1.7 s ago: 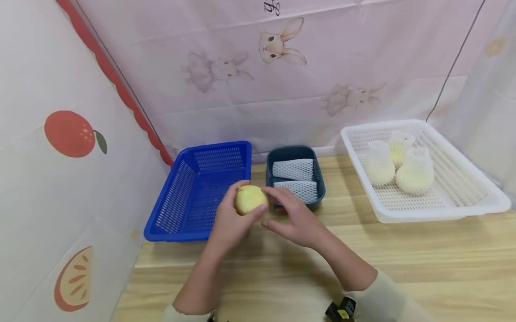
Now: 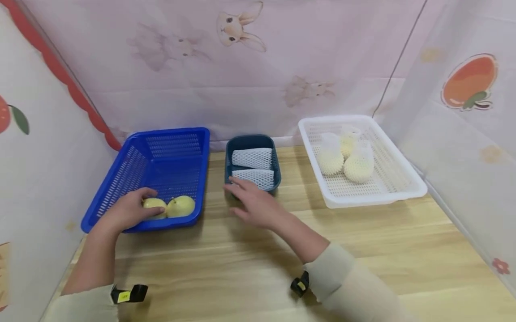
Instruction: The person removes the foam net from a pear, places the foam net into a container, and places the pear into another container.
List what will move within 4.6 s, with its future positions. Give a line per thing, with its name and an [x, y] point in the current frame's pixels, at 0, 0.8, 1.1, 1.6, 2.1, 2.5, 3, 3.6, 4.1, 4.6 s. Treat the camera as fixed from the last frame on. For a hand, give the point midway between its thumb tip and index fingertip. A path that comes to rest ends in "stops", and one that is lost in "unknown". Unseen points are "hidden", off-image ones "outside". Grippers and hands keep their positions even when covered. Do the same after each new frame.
yellow pear: [359, 168] [359, 168] [359, 168] [358, 172] [358, 170] [359, 170] [345, 166] [285, 209] [267, 229] [266, 232]
white foam net: [360, 159] [360, 159] [360, 161] [361, 163] [360, 162] [360, 161] [350, 158] [283, 198] [265, 219] [265, 222]
left hand: [159, 202] [245, 224] [271, 240] [276, 246] [272, 227] [269, 226] [269, 228] [264, 223] [255, 212] [256, 216]
right hand: [223, 198] [346, 140] [360, 142] [357, 157] [360, 160] [361, 156] [350, 149] [286, 191] [263, 213] [262, 217]

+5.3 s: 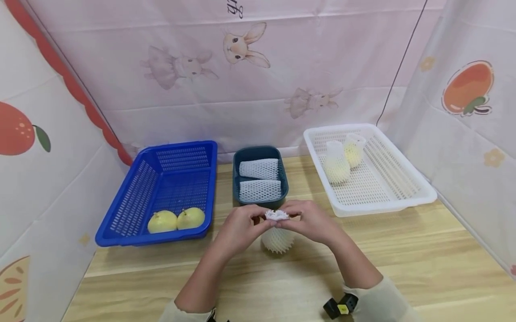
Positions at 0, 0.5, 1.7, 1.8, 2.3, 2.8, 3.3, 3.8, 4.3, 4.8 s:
white foam net: [277, 227] [279, 222] [262, 194] [262, 192] [263, 171] [258, 168] [253, 171] [252, 179] stops
left hand: [272, 220] [274, 217] [246, 182] [242, 181] [242, 183] [276, 226] [280, 233] [280, 231] [279, 227] [278, 226]
right hand: [270, 223] [263, 221] [265, 202] [266, 197] [274, 168] [269, 163] [265, 160] [258, 182] [257, 187] [260, 178]

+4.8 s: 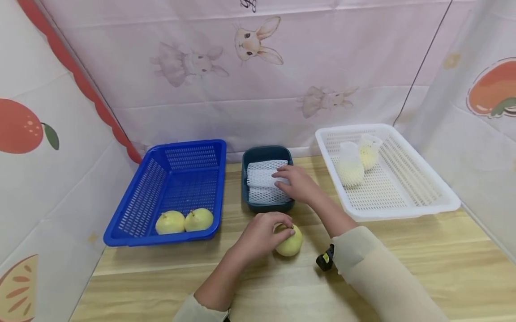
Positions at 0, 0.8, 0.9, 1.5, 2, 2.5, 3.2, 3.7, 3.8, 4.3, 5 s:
yellow pear: [289, 240] [287, 236] [285, 233] [274, 211] [255, 204] [194, 185] [157, 203] [157, 209] stops
left hand: [290, 231] [284, 219] [281, 214] [261, 194] [256, 196] [195, 176] [160, 197] [156, 199] [157, 200] [156, 200] [187, 185]
right hand: [270, 180] [280, 197] [278, 198] [265, 207] [250, 202] [211, 233] [210, 238] [210, 237] stops

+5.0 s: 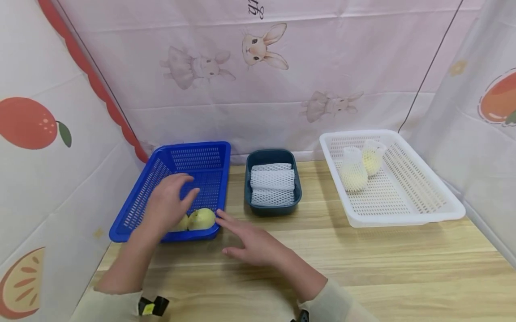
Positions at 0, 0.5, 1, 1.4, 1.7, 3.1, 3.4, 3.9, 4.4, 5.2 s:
yellow pear: [354, 177] [354, 177] [354, 177] [354, 177] [354, 177] [344, 162] [319, 196] [291, 232] [286, 237] [286, 232]
white foam net: [353, 166] [353, 166] [353, 166] [353, 166] [352, 166] [346, 152] [321, 184] [292, 222] [285, 226] [287, 221]
left hand: [192, 185] [269, 206] [279, 205] [279, 205] [279, 205] [280, 202] [282, 195] [278, 208] [276, 218] [278, 208]
right hand: [215, 233] [273, 195] [314, 174] [339, 144] [350, 151] [352, 150] [329, 179] [296, 215] [285, 222] [279, 214]

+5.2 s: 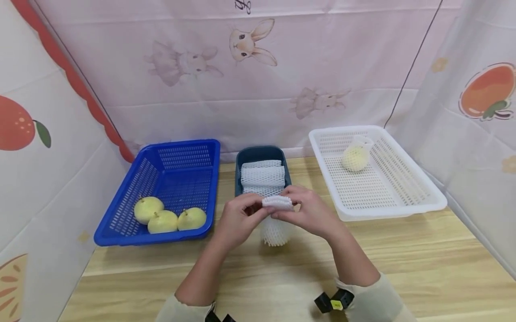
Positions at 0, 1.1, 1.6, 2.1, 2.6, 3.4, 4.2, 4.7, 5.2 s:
yellow pear: [277, 231] [277, 231] [277, 231] [277, 231] [277, 231] [277, 231] [279, 232] [278, 232] [270, 220]
white foam net: [277, 219] [273, 200] [271, 184] [269, 182] [267, 192] [265, 192] [273, 191] stops
left hand: [268, 206] [268, 184] [250, 176] [257, 185] [263, 201] [264, 202] [280, 218] [279, 217] [266, 203]
right hand: [270, 212] [273, 211] [280, 185] [276, 183] [273, 181] [270, 196] [276, 197] unknown

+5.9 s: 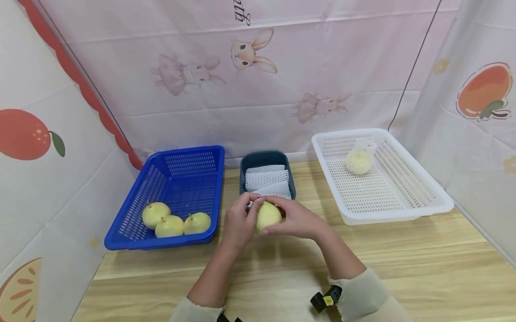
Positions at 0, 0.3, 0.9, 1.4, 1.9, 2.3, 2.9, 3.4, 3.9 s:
yellow pear: [268, 217] [266, 212] [254, 209] [242, 205] [187, 190] [186, 201] [188, 204] stops
left hand: [258, 199] [259, 194] [254, 197] [244, 198] [189, 184] [186, 196] [190, 196] [187, 186] [250, 196]
right hand: [256, 215] [254, 210] [248, 208] [247, 208] [256, 207] [267, 203] [270, 203] [271, 201] [278, 180]

